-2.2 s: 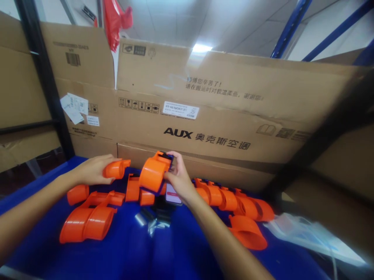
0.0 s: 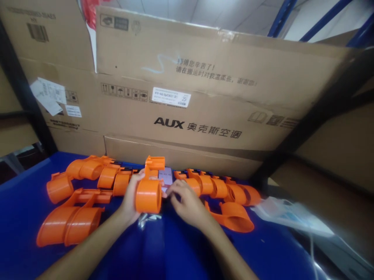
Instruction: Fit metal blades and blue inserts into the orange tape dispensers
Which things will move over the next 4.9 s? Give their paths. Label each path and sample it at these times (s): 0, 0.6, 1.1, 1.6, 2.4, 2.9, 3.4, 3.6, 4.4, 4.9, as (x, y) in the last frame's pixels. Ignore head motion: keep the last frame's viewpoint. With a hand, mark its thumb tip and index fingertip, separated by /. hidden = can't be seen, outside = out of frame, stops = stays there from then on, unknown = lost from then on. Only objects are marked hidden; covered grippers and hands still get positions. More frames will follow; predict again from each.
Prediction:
orange tape dispenser: (149, 189) (154, 198) (156, 202) (153, 200) (162, 213) (158, 216) (158, 215) (161, 218) (163, 213) (164, 218)
small metal blade: hidden hidden hidden hidden (188, 180) (188, 178) (186, 180) (186, 182) (178, 176) (171, 178)
left hand: (146, 172)/(154, 175) (153, 179)/(153, 177) (155, 182)/(156, 179) (153, 180)/(154, 177) (162, 189)/(160, 179) (163, 182)/(157, 180) (161, 182)/(161, 182) (166, 185)/(165, 183) (162, 184)/(164, 180) (165, 186)/(169, 187)
right hand: (172, 193)/(167, 195) (166, 230)/(154, 215) (165, 222)/(156, 209) (166, 210)/(163, 210) (191, 179)/(187, 175) (187, 180)/(186, 176) (185, 181)/(185, 181) (184, 184)/(183, 182) (188, 179)/(186, 180) (182, 182)/(178, 185)

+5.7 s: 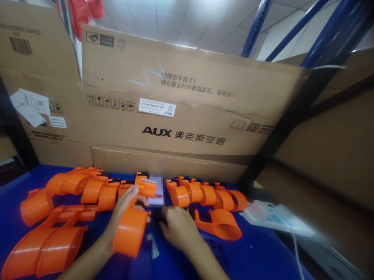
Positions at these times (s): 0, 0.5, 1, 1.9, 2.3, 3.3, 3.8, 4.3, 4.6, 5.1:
orange tape dispenser: (131, 223) (151, 232) (152, 239) (144, 245) (145, 244) (146, 247) (148, 244) (149, 244) (147, 247) (146, 249)
small metal blade: (149, 181) (153, 186) (154, 189) (154, 196) (154, 194) (155, 197) (152, 194) (153, 195) (154, 196) hidden
black plastic piece: (158, 213) (166, 192) (159, 197) (154, 200) stops
left hand: (137, 186)/(146, 201) (150, 197)/(148, 189) (159, 210)/(157, 194) (157, 205)/(153, 199) (157, 204)/(153, 198) (158, 207)/(156, 201) (156, 204)/(153, 199) (156, 204)/(155, 198) (157, 205)/(158, 199) (158, 207)/(158, 199)
right hand: (164, 221)/(163, 217) (170, 197)/(168, 187) (167, 203)/(162, 188) (193, 248)/(194, 250) (172, 227)/(170, 225) (176, 209)/(181, 211) (166, 207)/(168, 207) (164, 208)/(167, 215) (166, 210)/(169, 216) (171, 203)/(173, 209)

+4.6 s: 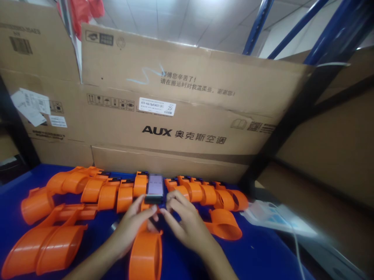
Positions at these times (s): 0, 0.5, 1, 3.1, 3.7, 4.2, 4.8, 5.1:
orange tape dispenser: (146, 246) (145, 248) (152, 251) hidden (163, 218) (161, 212) (157, 195) (156, 194)
blue plastic insert: (164, 204) (166, 204) (161, 210) (164, 193) (163, 197) (163, 200) (158, 206) (157, 205)
left hand: (157, 204)/(158, 198) (158, 206)/(158, 198) (166, 220)/(164, 196) unknown
right hand: (166, 209)/(169, 216) (170, 202)/(173, 208) (164, 201)/(164, 197) (170, 196)/(169, 197) (167, 202)/(165, 190) (165, 210)/(164, 190) (161, 215)/(160, 192) (160, 215)/(160, 192)

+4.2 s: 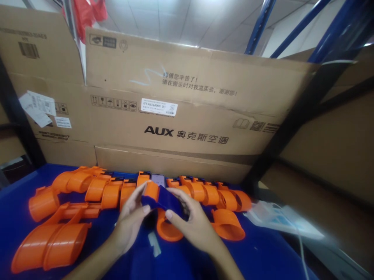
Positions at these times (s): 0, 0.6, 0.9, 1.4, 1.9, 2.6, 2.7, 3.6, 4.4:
orange tape dispenser: (164, 212) (160, 195) (158, 194) (157, 194) (174, 209) (161, 200) (164, 198) (126, 237) (68, 238)
orange tape dispenser: (67, 240) (67, 240) (67, 240) (67, 240) (67, 240) (67, 240) (67, 240) (57, 241) (116, 231)
black plastic piece: hidden hidden hidden hidden (171, 172) (158, 174) (163, 175) hidden hidden
blue plastic insert: (165, 200) (161, 205) (159, 204) (160, 204) (176, 189) (159, 184) (163, 183) hidden hidden
left hand: (148, 203)/(147, 184) (151, 200)/(146, 186) (151, 200)/(145, 187) (150, 200)/(145, 184) (162, 222)/(159, 189) (153, 199)/(151, 183) (153, 199)/(156, 184) (55, 260)/(68, 222) (127, 258)/(126, 208)
right hand: (168, 209)/(166, 190) (163, 214)/(163, 192) (163, 215)/(162, 191) (162, 215)/(165, 189) (187, 188)/(171, 188) (163, 217)/(167, 186) (164, 212)/(171, 184) (139, 244)/(135, 214) (110, 244)/(115, 226)

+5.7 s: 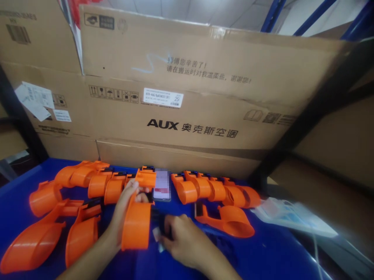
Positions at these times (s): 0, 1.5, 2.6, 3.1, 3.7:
orange tape dispenser: (138, 218) (149, 229) (154, 233) (158, 234) (163, 232)
small metal blade: (157, 234) (184, 198) (185, 193) (185, 193) (180, 188)
left hand: (139, 182)/(140, 188) (154, 193)/(155, 195) (157, 196)/(159, 195) (159, 198)/(161, 196) (159, 197)/(159, 191)
right hand: (163, 232)/(168, 236) (184, 194)/(185, 184) (182, 193)/(180, 187) (183, 194)/(180, 188) (190, 189)/(188, 183)

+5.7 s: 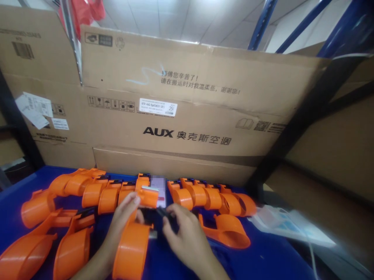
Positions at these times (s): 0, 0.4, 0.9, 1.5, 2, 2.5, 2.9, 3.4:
orange tape dispenser: (133, 240) (155, 248) (155, 256) (140, 249) (137, 252) (139, 260) stops
small metal blade: (150, 189) (156, 198) (151, 196) (147, 195) (147, 196) (152, 202) stops
black plastic piece: (165, 214) (170, 204) (162, 212) (147, 201) (147, 202) (151, 210) stops
left hand: (142, 195)/(143, 203) (156, 211)/(156, 201) (163, 224)/(160, 204) (151, 206)/(147, 202) (150, 207)/(148, 204) (154, 214)/(151, 207) stops
right hand: (168, 217)/(166, 216) (175, 209)/(173, 198) (168, 218)/(162, 204) (162, 231)/(157, 233) (161, 227)/(158, 232) (215, 254)/(228, 274) (185, 244)/(196, 262) outside

